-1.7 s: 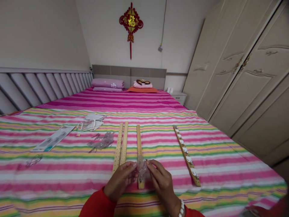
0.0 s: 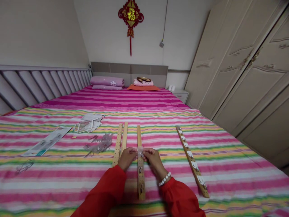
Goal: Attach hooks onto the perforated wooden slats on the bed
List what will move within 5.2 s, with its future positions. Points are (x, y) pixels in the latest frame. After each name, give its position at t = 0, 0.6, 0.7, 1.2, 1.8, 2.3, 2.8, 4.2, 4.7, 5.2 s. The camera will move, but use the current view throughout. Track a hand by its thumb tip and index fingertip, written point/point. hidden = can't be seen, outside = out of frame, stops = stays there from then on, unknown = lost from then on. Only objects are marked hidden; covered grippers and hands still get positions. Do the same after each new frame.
clear adhesive hook: hidden hidden hidden hidden hidden hidden (100, 147) (137, 152) (138, 154) (139, 154)
left hand: (141, 152)/(137, 152) (139, 155)/(138, 154) (139, 156)/(138, 154) (136, 157)/(137, 153) (137, 156)/(141, 157) (136, 158)/(138, 152) (101, 149)/(100, 148) (133, 157)/(133, 159) (136, 159)/(139, 160) (138, 158)/(140, 159)
right hand: (142, 151)/(142, 151) (143, 154)/(143, 153) (143, 154)/(143, 154) (142, 155)/(143, 154) (141, 155)/(137, 150) (143, 152)/(142, 146) (144, 151)/(142, 148) (144, 151)/(142, 154) (140, 160)/(141, 151) (142, 156)/(140, 154)

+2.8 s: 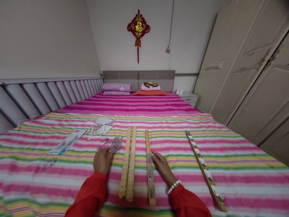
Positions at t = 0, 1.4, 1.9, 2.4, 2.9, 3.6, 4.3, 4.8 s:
clear adhesive hook: (111, 149) (146, 156) (148, 158) (148, 158) (148, 157) (150, 159) (148, 151) (149, 148)
left hand: (112, 151)/(111, 150) (143, 160)/(143, 162) (146, 162)/(148, 164) (148, 162)/(149, 163) (148, 159)/(146, 160) (149, 159)/(146, 160) (150, 151)/(148, 153) (149, 149)/(146, 148)
right hand: (153, 155)/(151, 152) (153, 155)/(151, 158) (149, 164)/(150, 155) (151, 160)/(149, 158) (150, 163)/(150, 158) (153, 156)/(152, 158) (151, 148)/(151, 151) (150, 149)/(151, 148)

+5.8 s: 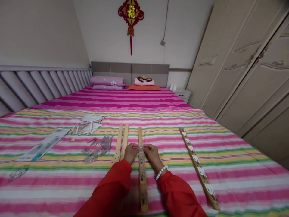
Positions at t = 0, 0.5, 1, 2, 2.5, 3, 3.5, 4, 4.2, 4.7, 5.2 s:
wooden slat with clear hooks: (142, 164) (142, 164) (142, 164) (144, 179) stops
clear adhesive hook: (141, 148) (141, 148) (141, 149) (142, 167) stops
clear adhesive hook: hidden hidden hidden hidden (93, 158) (91, 161) (99, 163) (139, 171) (143, 176) (144, 162) (142, 152)
left hand: (140, 149)/(138, 147) (140, 150)/(142, 146) (141, 149)/(142, 144) (145, 167)/(145, 168) (100, 160)/(99, 157) (91, 162)/(89, 165) (101, 168)/(99, 167) (133, 181)/(137, 181) (138, 184)/(142, 185) (144, 164)/(140, 153) (142, 149)/(139, 149)
right hand: (143, 148)/(142, 147) (142, 148)/(140, 143) (141, 148)/(136, 144) (143, 166)/(139, 164) (144, 168)/(143, 163) (145, 168)/(144, 163) (149, 165)/(147, 164) (144, 166)/(141, 161) (146, 167)/(143, 164) (147, 162)/(148, 161) (145, 152)/(146, 154)

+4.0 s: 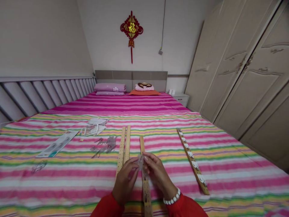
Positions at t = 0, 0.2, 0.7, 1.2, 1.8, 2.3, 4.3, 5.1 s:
clear adhesive hook: (141, 160) (144, 165) (145, 155) (143, 148) (143, 148) (143, 150) stops
clear adhesive hook: hidden hidden hidden hidden hidden hidden (95, 154) (128, 149)
left hand: (136, 169)/(140, 168) (140, 171)/(143, 171) (145, 156)/(141, 149) (143, 146)/(140, 146) (141, 148)/(140, 148) (141, 150)/(141, 147) (95, 155)/(93, 155) (126, 149)/(125, 147)
right hand: (145, 157)/(142, 154) (146, 157)/(144, 156) (147, 155)/(148, 154) (145, 148)/(147, 150) (145, 149)/(146, 151) (144, 151)/(145, 149) (148, 152)/(145, 146) (149, 146)/(148, 146)

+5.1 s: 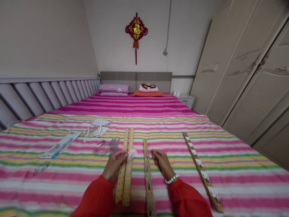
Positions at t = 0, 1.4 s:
clear adhesive hook: (131, 154) (146, 143)
left hand: (129, 154)/(128, 152) (146, 143)/(144, 144)
right hand: (153, 151)/(152, 151) (148, 142)/(148, 143)

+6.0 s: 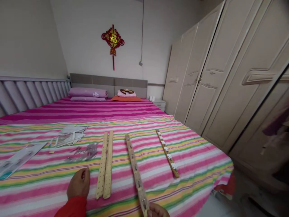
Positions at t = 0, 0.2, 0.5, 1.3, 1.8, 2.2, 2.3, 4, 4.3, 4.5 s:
perforated wooden slat: (109, 162) (109, 162) (109, 162) (109, 162) (109, 162) (109, 162) (109, 162) hidden (124, 168) (124, 168)
left hand: (88, 169)/(88, 172) (89, 168)/(88, 172) (89, 168)/(88, 172) (89, 169)/(88, 172) (89, 169)/(88, 172) (88, 169)/(88, 172) (88, 169)/(88, 172) (86, 169)/(87, 173) (88, 162)/(87, 161) (88, 160)/(88, 159)

